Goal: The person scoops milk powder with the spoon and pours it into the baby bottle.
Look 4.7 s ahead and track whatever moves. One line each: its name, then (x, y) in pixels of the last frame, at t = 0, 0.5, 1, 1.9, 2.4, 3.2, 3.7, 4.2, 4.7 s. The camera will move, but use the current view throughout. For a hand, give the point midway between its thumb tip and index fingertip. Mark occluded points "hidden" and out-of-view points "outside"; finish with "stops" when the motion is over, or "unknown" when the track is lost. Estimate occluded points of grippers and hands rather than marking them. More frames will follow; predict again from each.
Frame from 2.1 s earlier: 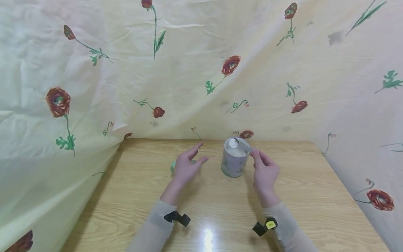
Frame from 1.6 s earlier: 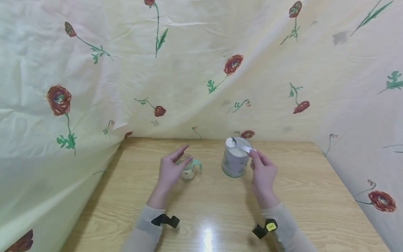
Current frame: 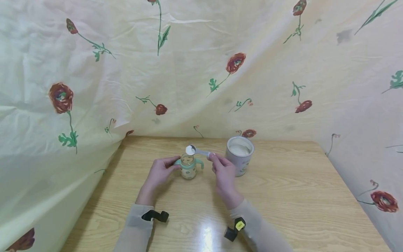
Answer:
metal measuring spoon: (200, 152) (199, 153) (199, 154) (196, 161) (196, 161) (197, 160) (198, 158) (205, 151) (224, 147)
left hand: (187, 161) (187, 161) (187, 161) (187, 162) (187, 162) (187, 162) (187, 161) (189, 155) (195, 151)
right hand: (216, 154) (216, 154) (215, 155) (206, 163) (206, 165) (209, 161) (211, 159) (221, 154) (242, 148)

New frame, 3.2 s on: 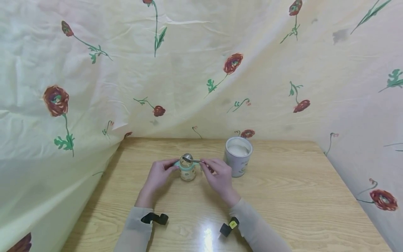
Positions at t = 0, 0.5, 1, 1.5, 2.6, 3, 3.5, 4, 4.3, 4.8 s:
metal measuring spoon: (195, 161) (197, 159) (203, 152) (223, 147) (245, 146) (243, 147) (242, 152) stops
left hand: (186, 163) (186, 163) (188, 156) (193, 153) (240, 151) (241, 150) stops
right hand: (208, 162) (209, 160) (219, 154) (241, 149) (256, 151) (254, 151) (253, 152) (251, 154) (250, 154) (249, 151)

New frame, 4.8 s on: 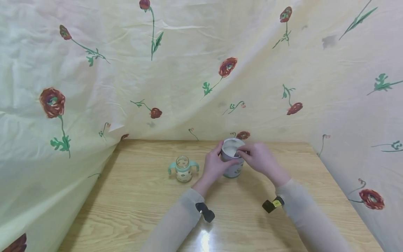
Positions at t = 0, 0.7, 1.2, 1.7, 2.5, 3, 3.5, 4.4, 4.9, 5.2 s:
left hand: (238, 150) (238, 153) (239, 154) (238, 152) (238, 154) (237, 154) (235, 154) (195, 153) (177, 162) (178, 165)
right hand: (244, 152) (255, 156) (260, 156) (261, 155) (260, 158) (260, 158) (263, 157) (262, 155) (255, 155) (253, 156)

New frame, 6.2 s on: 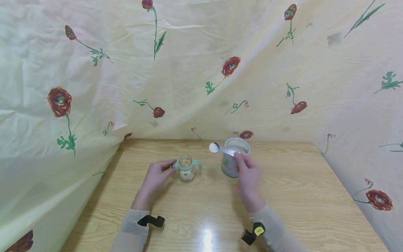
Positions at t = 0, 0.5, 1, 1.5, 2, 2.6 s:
metal measuring spoon: (223, 150) (208, 155) (199, 154) (199, 156) (198, 156) (195, 160)
right hand: (241, 153) (225, 156) (217, 156) (216, 156) (214, 156) (208, 162)

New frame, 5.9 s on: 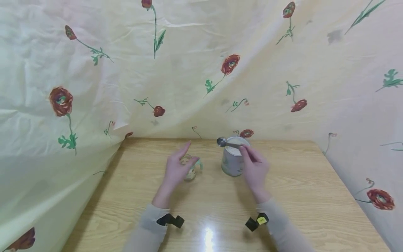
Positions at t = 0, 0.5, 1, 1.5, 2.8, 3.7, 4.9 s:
metal measuring spoon: (230, 145) (243, 146) (239, 146) (237, 151) (241, 151) (245, 149) (246, 150)
left hand: (202, 150) (233, 154) (240, 149) stops
right hand: (248, 147) (254, 147) (247, 149) (245, 152) (251, 150) (263, 150) (263, 151)

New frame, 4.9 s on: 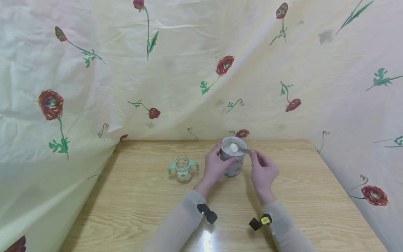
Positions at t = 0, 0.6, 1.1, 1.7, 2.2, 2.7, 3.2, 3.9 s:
metal measuring spoon: (242, 150) (243, 149) (244, 148) (243, 147) (242, 145) (238, 144) (232, 145) (208, 151)
left hand: (236, 148) (237, 148) (234, 148) (218, 147) (194, 150) (181, 155) (181, 160) (182, 163)
right hand: (259, 151) (260, 150) (262, 150) (262, 149) (260, 148) (256, 148) (251, 148) (226, 154)

